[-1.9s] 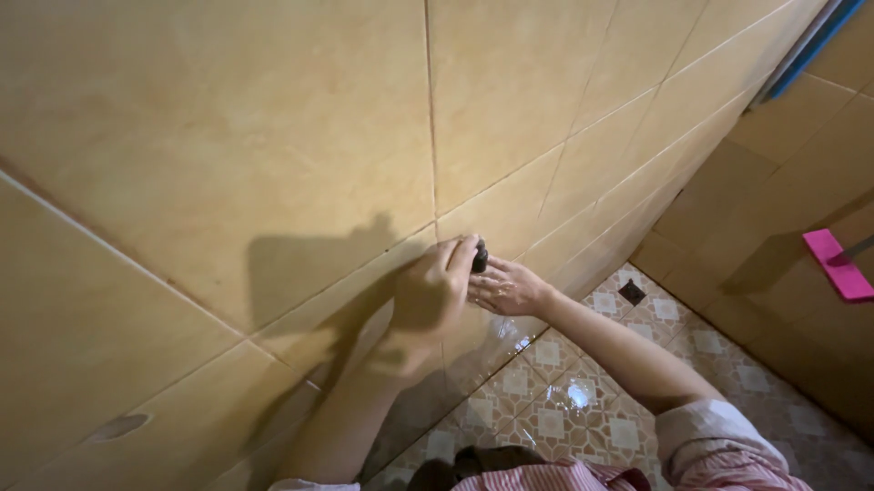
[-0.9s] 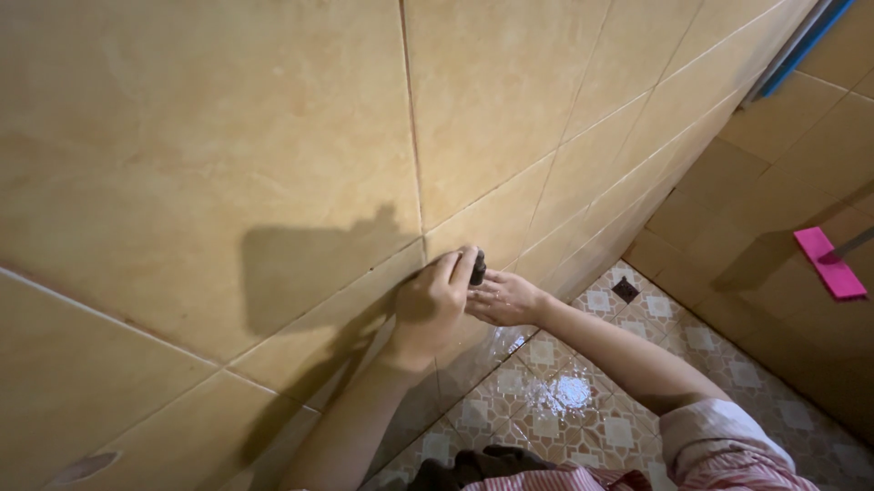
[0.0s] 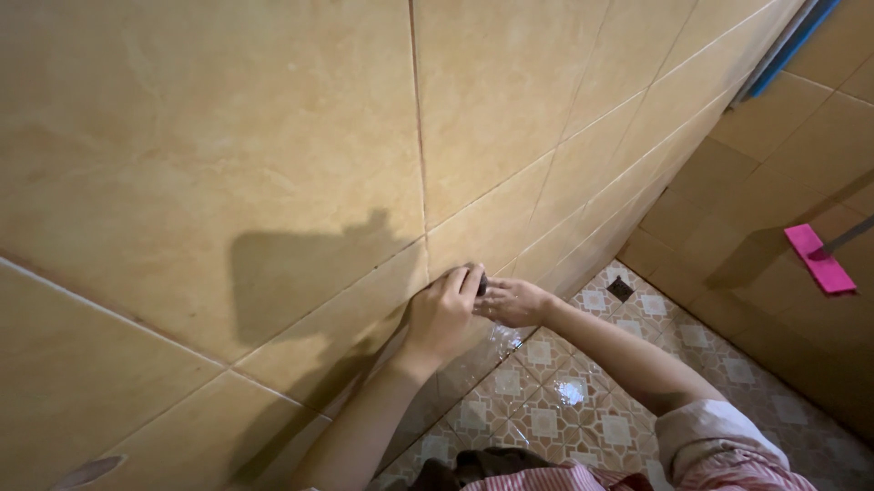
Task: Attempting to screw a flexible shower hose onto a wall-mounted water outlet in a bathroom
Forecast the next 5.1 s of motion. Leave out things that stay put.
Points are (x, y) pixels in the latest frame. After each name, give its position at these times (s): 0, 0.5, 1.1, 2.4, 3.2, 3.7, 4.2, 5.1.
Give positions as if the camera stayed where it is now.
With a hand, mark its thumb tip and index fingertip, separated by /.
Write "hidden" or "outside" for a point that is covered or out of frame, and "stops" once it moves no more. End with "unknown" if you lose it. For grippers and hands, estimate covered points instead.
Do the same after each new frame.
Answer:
flexible metal hose with black nozzle: (481, 284) (480, 276) (478, 271) (452, 292) (477, 303) (481, 310) (474, 314) (467, 317)
left hand: (472, 286)/(478, 270) (470, 281)/(477, 261) (467, 275)/(479, 255) (444, 303)/(447, 277) (463, 312)/(464, 292) (473, 312)/(478, 292) (460, 319)/(466, 297) (456, 318)/(462, 299)
right hand: (481, 313)/(471, 311) (479, 309)/(468, 305) (476, 309)/(475, 304) (455, 334)/(447, 328) (485, 329)/(466, 324) (500, 335)/(477, 327) (474, 349)/(460, 339) (485, 343)/(460, 342)

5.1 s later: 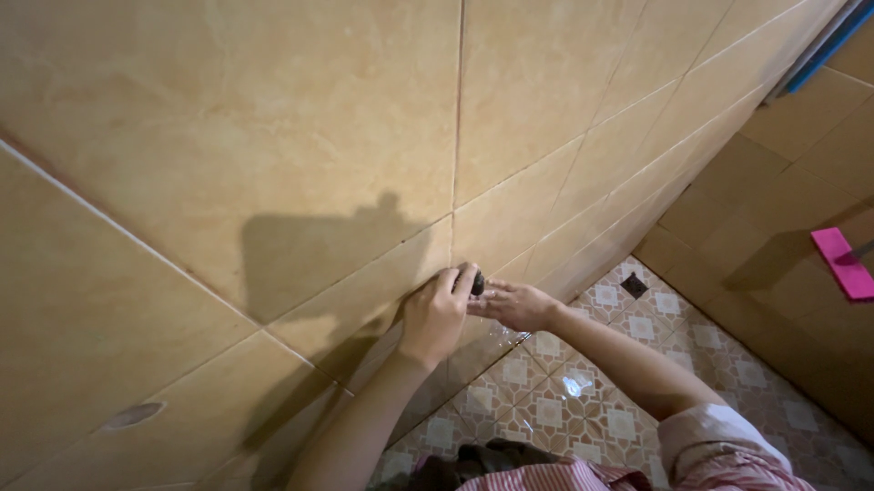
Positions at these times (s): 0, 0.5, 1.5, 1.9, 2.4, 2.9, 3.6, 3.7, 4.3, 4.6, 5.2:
flexible metal hose with black nozzle: (477, 284) (480, 286) (495, 291) (500, 294) (521, 283) (527, 283) (532, 305) (534, 303) (568, 313) (570, 324) (552, 316)
left hand: (465, 285)/(473, 266) (468, 287)/(478, 269) (484, 301)/(494, 287) (501, 317)/(491, 297) (492, 324)/(492, 310) (509, 321)/(513, 291) (519, 341)/(526, 314) (525, 339)/(524, 325) (532, 360)/(533, 337) (530, 352)/(532, 341) (527, 344)/(531, 333)
right hand: (492, 314)/(468, 312) (503, 312)/(481, 302) (488, 292)/(483, 278) (502, 285)/(504, 275) (524, 273)/(525, 264) (527, 265)/(521, 255) (532, 287)/(539, 270) (533, 287)/(543, 271) (567, 283)/(562, 274) (566, 301)/(562, 284) (541, 288)/(540, 278)

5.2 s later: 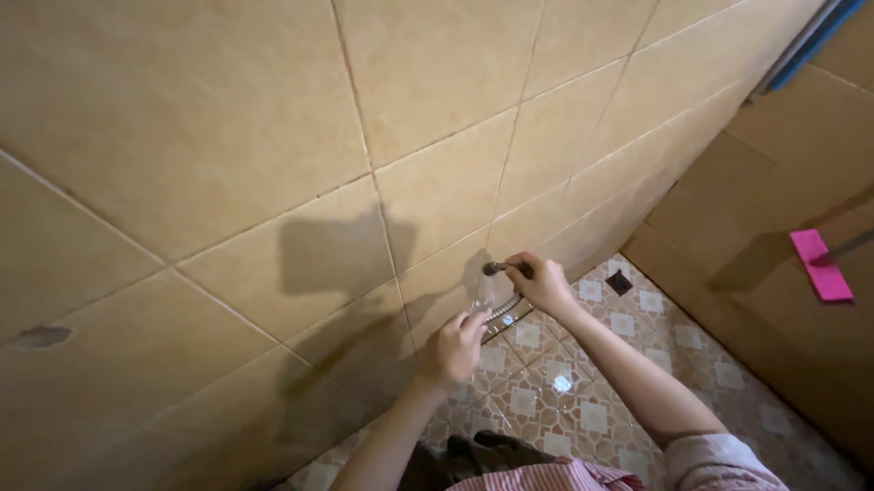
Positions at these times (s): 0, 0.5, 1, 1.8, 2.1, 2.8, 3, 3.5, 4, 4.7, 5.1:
flexible metal hose with black nozzle: (513, 300) (498, 297) (482, 295) (453, 294) (440, 293) (403, 286) (395, 285) (368, 275) (357, 261) (398, 245) (431, 253)
left hand: (484, 326)/(489, 315) (466, 327)/(473, 313) (449, 325)/(458, 310) (409, 324)/(427, 306) (398, 326)/(421, 306) (356, 334)/(374, 316) (352, 330)/(380, 285) (346, 310)/(358, 282) (334, 303)/(348, 276) (353, 285)/(374, 261) (391, 293)/(410, 268)
right hand: (507, 272)/(507, 263) (490, 267)/(485, 253) (475, 264)/(469, 249) (447, 264)/(440, 250) (432, 259)/(422, 247) (382, 253)/(373, 243) (372, 252)/(364, 241) (341, 243)/(334, 233) (328, 228)/(319, 219) (399, 204)/(385, 190) (424, 211)/(418, 206)

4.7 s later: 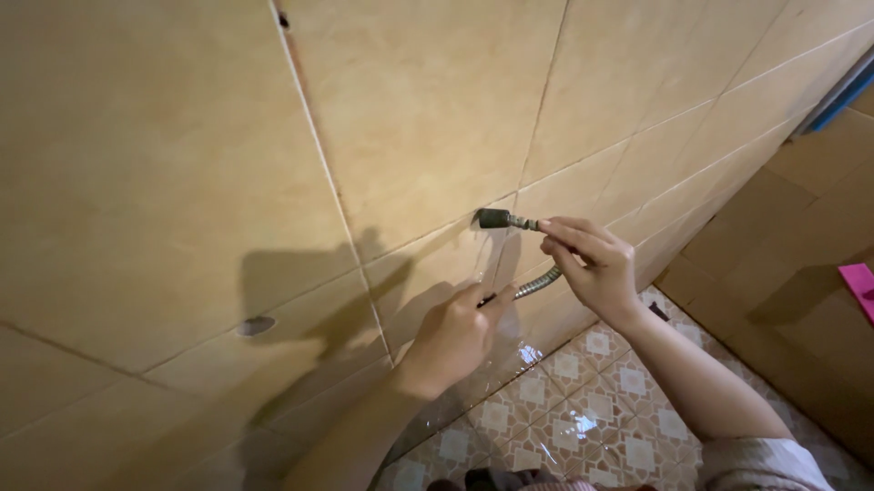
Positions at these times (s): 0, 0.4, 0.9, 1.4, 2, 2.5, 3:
flexible metal hose with black nozzle: (546, 278) (575, 287) (594, 295) (597, 302) (573, 315) (541, 341) (502, 365)
left hand: (495, 316)/(514, 293) (522, 325)/(539, 301) (536, 331)/(556, 306) (541, 326)/(546, 331) (532, 331)/(538, 327) (514, 357)/(519, 352) (480, 373)/(487, 370)
right hand: (549, 239)/(542, 225) (578, 246)/(576, 241) (595, 260)/(594, 250) (597, 274)/(594, 262) (572, 298)/(570, 283) (539, 325)/(538, 314) (522, 346)/(521, 341)

